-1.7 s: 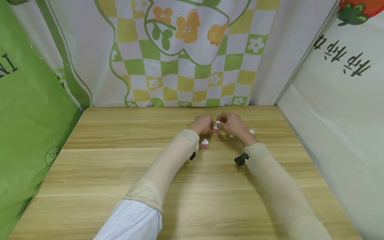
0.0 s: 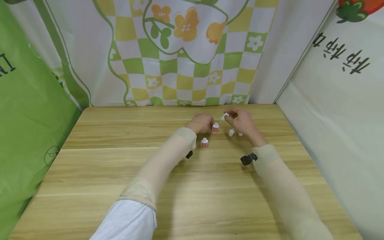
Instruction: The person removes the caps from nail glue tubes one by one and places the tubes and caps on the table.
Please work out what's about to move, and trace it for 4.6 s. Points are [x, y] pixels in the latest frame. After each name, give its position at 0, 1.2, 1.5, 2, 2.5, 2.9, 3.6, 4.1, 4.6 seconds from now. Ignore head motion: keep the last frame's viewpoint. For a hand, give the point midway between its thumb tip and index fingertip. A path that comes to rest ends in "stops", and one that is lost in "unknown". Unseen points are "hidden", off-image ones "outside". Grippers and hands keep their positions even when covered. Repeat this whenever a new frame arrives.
white nail glue cap with brush: [224, 117] [230, 121] [232, 122] [234, 123] [235, 125] [232, 129] [230, 134] [228, 139] [227, 142]
left hand: [213, 129] [208, 123] [206, 121] [201, 118] [194, 119] [185, 121] [177, 124] [173, 128] [171, 129]
right hand: [227, 115] [234, 121] [236, 123] [237, 124] [238, 126] [235, 130] [233, 135] [231, 141] [230, 144]

